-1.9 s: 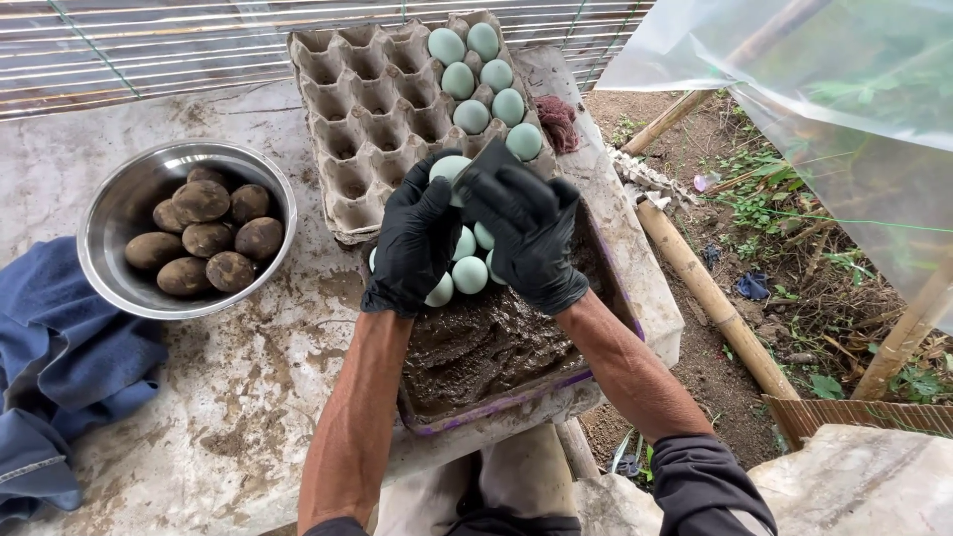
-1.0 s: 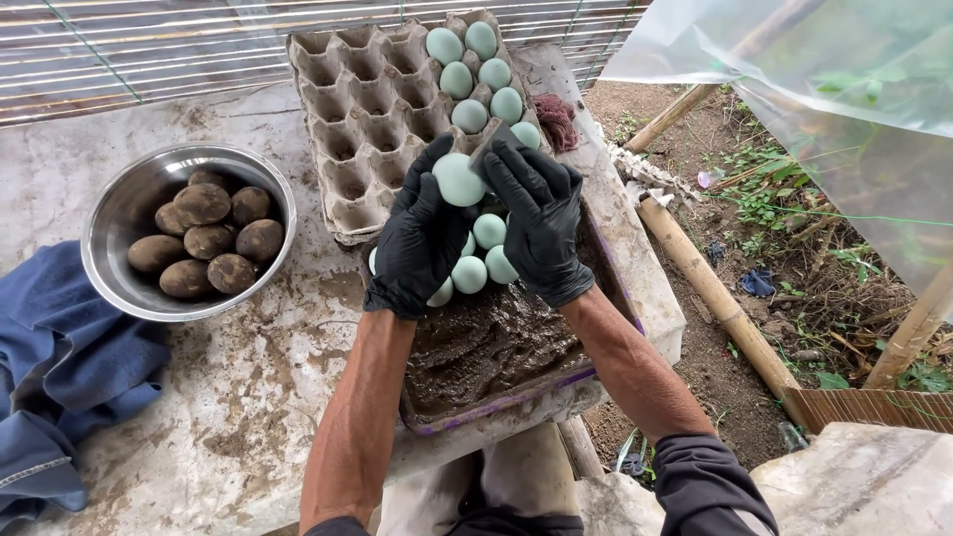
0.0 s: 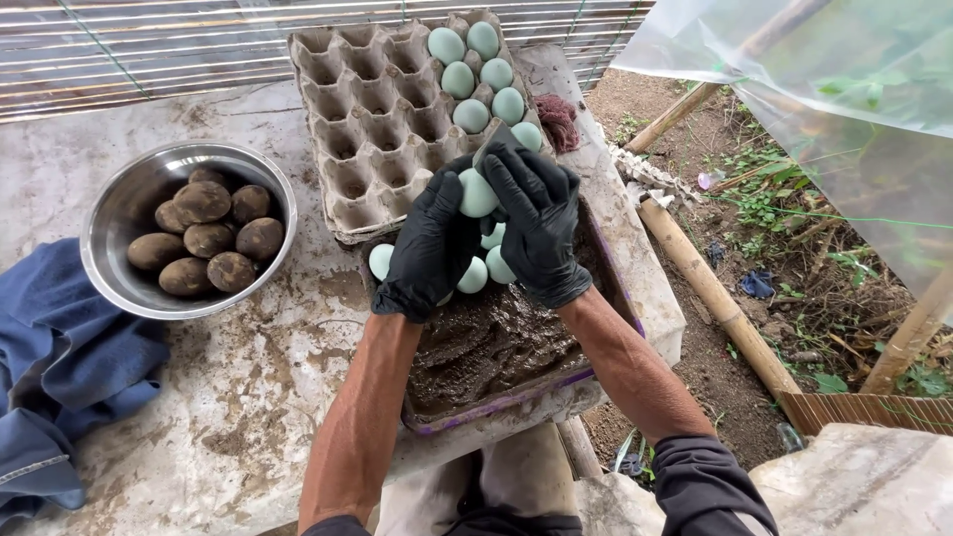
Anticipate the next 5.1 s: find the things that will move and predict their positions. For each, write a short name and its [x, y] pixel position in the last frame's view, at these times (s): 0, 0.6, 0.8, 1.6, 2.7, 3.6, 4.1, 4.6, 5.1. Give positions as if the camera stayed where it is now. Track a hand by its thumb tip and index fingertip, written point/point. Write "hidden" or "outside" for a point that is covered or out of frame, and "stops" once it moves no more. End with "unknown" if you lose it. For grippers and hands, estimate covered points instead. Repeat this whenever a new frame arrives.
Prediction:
pale blue-green egg: [475, 192] [471, 185] [466, 187] [468, 184] [465, 183] [471, 186] [462, 181] [459, 185] [449, 180]
dark gray sandpaper piece: [499, 149] [500, 150] [485, 163] [494, 157] [485, 159] [495, 150] [495, 155] [492, 160] [481, 163]
left hand: [459, 172]/[479, 153] [454, 175]/[469, 150] [454, 173]/[469, 148] [454, 176]/[469, 154] [453, 174]/[470, 153] [458, 176]/[468, 147] [452, 174]/[459, 141] [447, 175]/[460, 157] [450, 176]/[451, 154]
right hand: [496, 202]/[482, 162] [504, 206]/[476, 169] [503, 217]/[469, 183] [510, 217]/[478, 175] [517, 203]/[476, 170] [515, 199]/[483, 157] [512, 211]/[471, 170] [507, 216]/[470, 176] [512, 216]/[468, 177]

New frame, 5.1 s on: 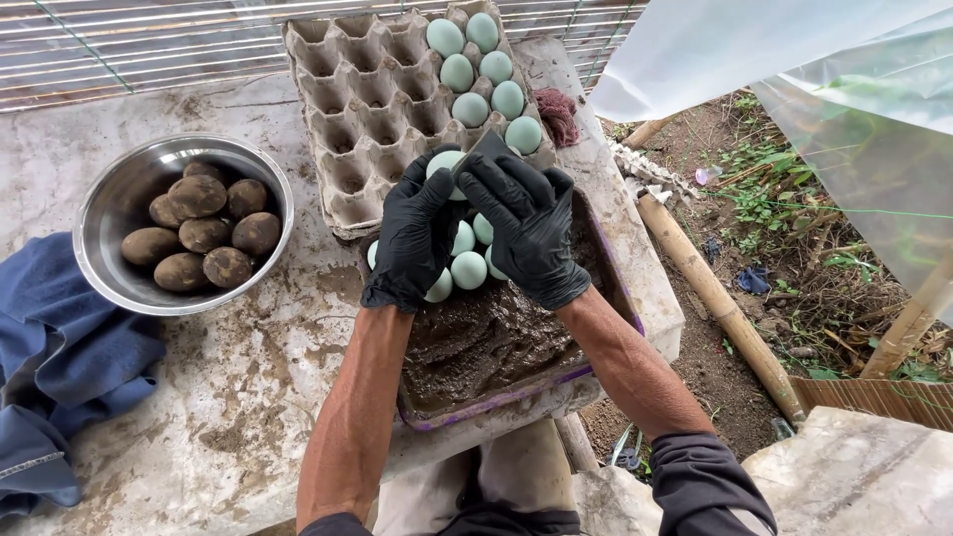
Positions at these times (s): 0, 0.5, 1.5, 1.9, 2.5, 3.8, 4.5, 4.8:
dark gray sandpaper piece: [481, 156] [498, 147] [501, 150] [489, 158] [480, 165] [480, 156] [497, 141] [488, 152]
right hand: [511, 211]/[467, 171] [521, 201]/[477, 159] [504, 202]/[477, 166] [524, 212]/[479, 176] [509, 210]/[471, 177] [502, 205]/[465, 169] [522, 200]/[479, 152] [515, 203]/[467, 164]

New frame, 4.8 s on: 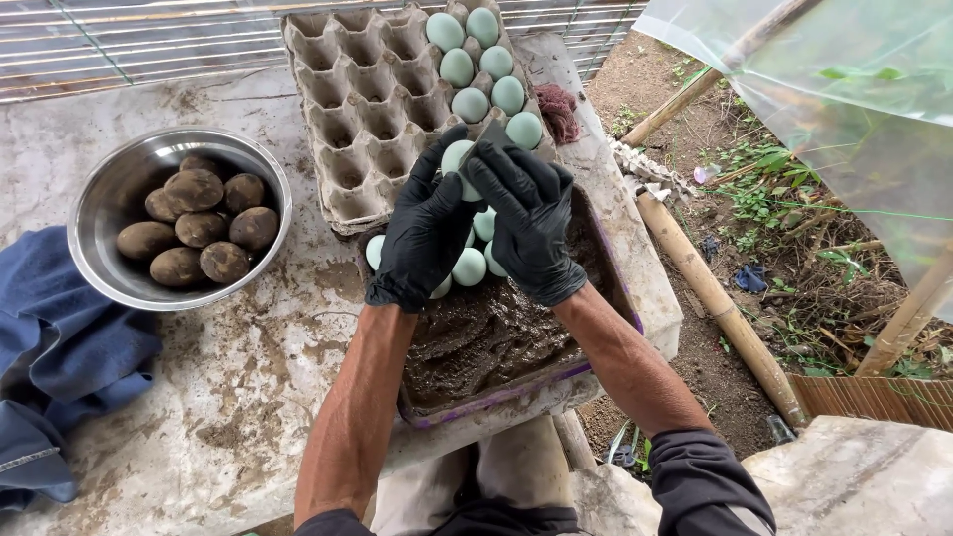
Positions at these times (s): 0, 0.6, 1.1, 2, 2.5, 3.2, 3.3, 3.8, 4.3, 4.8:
dark gray sandpaper piece: [488, 147] [507, 139] [488, 151] [496, 148] [483, 157] [490, 150] [475, 153] [473, 165] [472, 161] [496, 145]
left hand: [461, 170]/[459, 127] [452, 165]/[463, 134] [442, 166]/[457, 139] [442, 170]/[456, 151] [437, 162]/[444, 131] [457, 168]/[467, 134] [453, 165]/[463, 129] [446, 164]/[452, 132] [446, 162]/[454, 134] [439, 160]/[447, 131]
right hand: [515, 199]/[467, 160] [517, 200]/[476, 156] [511, 205]/[466, 169] [511, 208]/[476, 165] [495, 240]/[461, 186] [515, 196]/[480, 154] [514, 193]/[477, 153] [498, 222]/[469, 173] [502, 215]/[461, 179] [508, 196]/[469, 166]

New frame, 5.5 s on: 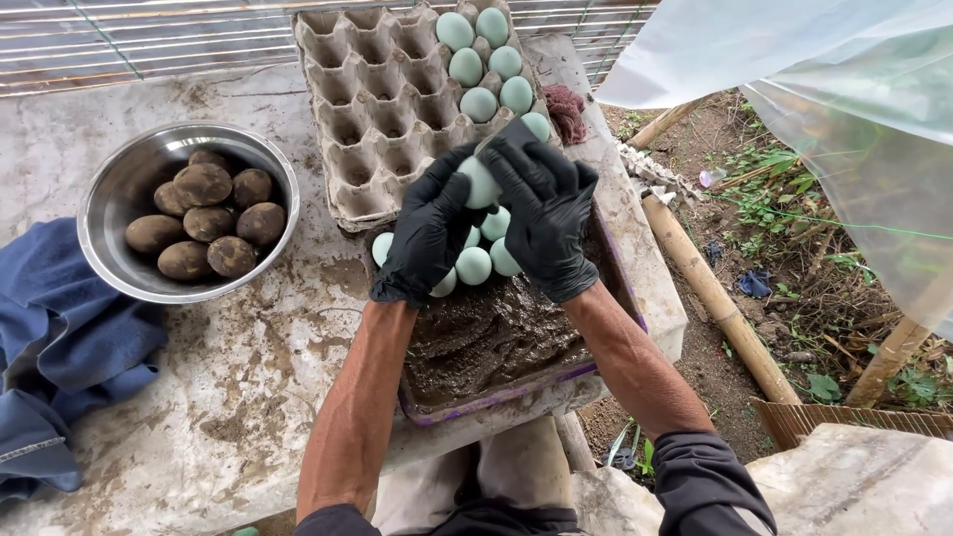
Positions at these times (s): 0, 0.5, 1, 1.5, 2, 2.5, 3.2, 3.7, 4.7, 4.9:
pale blue-green egg: [478, 182] [460, 157] [469, 160] [476, 175] [470, 169] [454, 159] [465, 159] [483, 184] [457, 159] [454, 161]
dark gray sandpaper piece: [508, 141] [482, 154] [484, 157] [509, 142] [506, 135] [489, 148] [489, 156] [509, 142] [487, 147] [487, 152]
left hand: [465, 169]/[473, 137] [448, 150]/[464, 128] [463, 167]/[470, 133] [471, 171]/[477, 138] [458, 167]/[468, 137] [440, 169]/[449, 145] [456, 166]/[462, 133] [469, 179]/[476, 148] [448, 160]/[457, 129] [440, 155]/[452, 129]
right hand: [526, 201]/[484, 157] [491, 220]/[470, 177] [511, 205]/[471, 173] [532, 193]/[489, 155] [516, 188]/[482, 150] [516, 207]/[476, 165] [507, 219]/[478, 172] [533, 195]/[490, 155] [503, 218]/[467, 173] [502, 225]/[473, 175]

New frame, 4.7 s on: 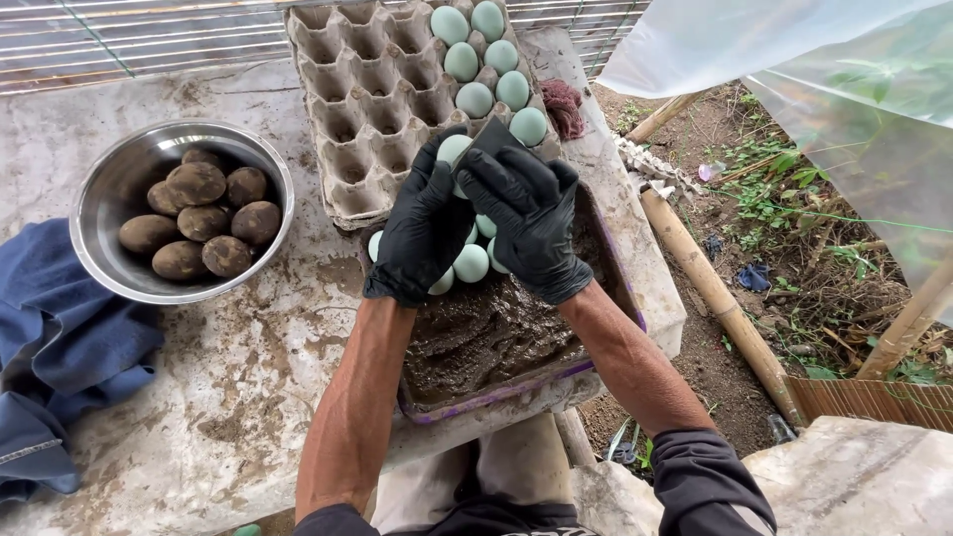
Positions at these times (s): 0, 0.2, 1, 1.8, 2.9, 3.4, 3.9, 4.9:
pale blue-green egg: [456, 158] [452, 160] [468, 171] [476, 181] [462, 167] [466, 172] [459, 156] [470, 173]
dark gray sandpaper piece: [485, 146] [485, 151] [505, 141] [492, 142] [492, 151] [488, 148] [483, 156] [500, 146]
left hand: [447, 160]/[455, 128] [438, 155]/[450, 128] [460, 165]/[467, 126] [474, 171]/[476, 134] [446, 161]/[459, 127] [460, 171]/[472, 134] [447, 162]/[460, 131] [464, 172]/[469, 136]
right hand: [502, 217]/[465, 172] [501, 224]/[472, 174] [519, 198]/[483, 157] [523, 193]/[479, 157] [499, 230]/[468, 180] [504, 224]/[476, 168] [497, 216]/[477, 168] [517, 199]/[475, 169]

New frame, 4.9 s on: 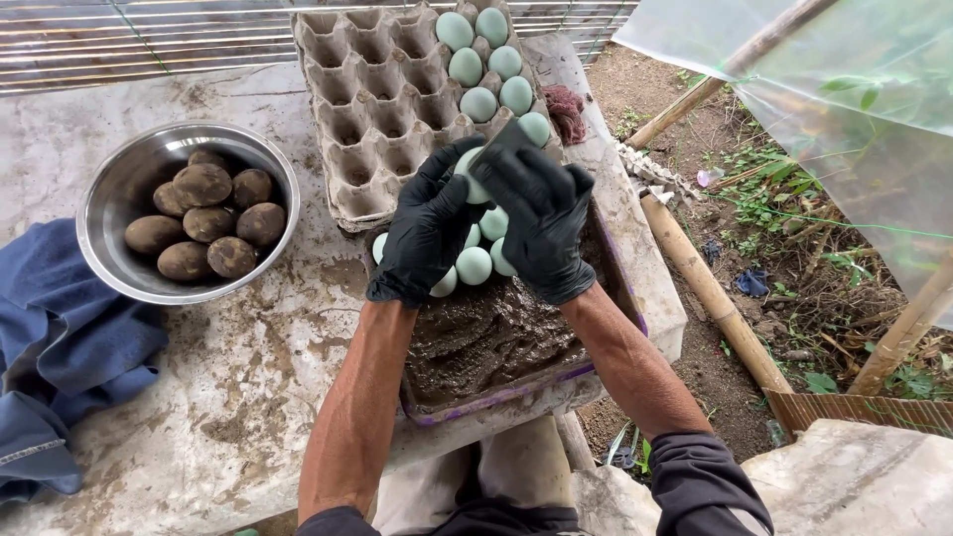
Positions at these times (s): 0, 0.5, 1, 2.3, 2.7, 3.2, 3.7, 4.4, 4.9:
pale blue-green egg: [472, 174] [469, 184] [459, 157] [472, 180] [455, 163] [456, 163] [457, 164] [469, 164] [571, 191]
dark gray sandpaper piece: [502, 147] [485, 154] [479, 165] [490, 141] [470, 163] [477, 161] [497, 143] [490, 169] [609, 121]
left hand: [466, 173]/[472, 137] [468, 174]/[476, 139] [444, 166]/[458, 139] [454, 166]/[468, 144] [452, 160]/[469, 138] [463, 177]/[472, 151] [437, 160]/[456, 141] [487, 176]/[479, 144] [581, 204]/[586, 175]
right hand: [518, 200]/[477, 170] [507, 237]/[476, 176] [495, 233]/[465, 184] [517, 190]/[477, 153] [477, 243]/[450, 194] [495, 263]/[467, 188] [519, 206]/[483, 162] [525, 225]/[492, 171] [632, 162]/[634, 113]

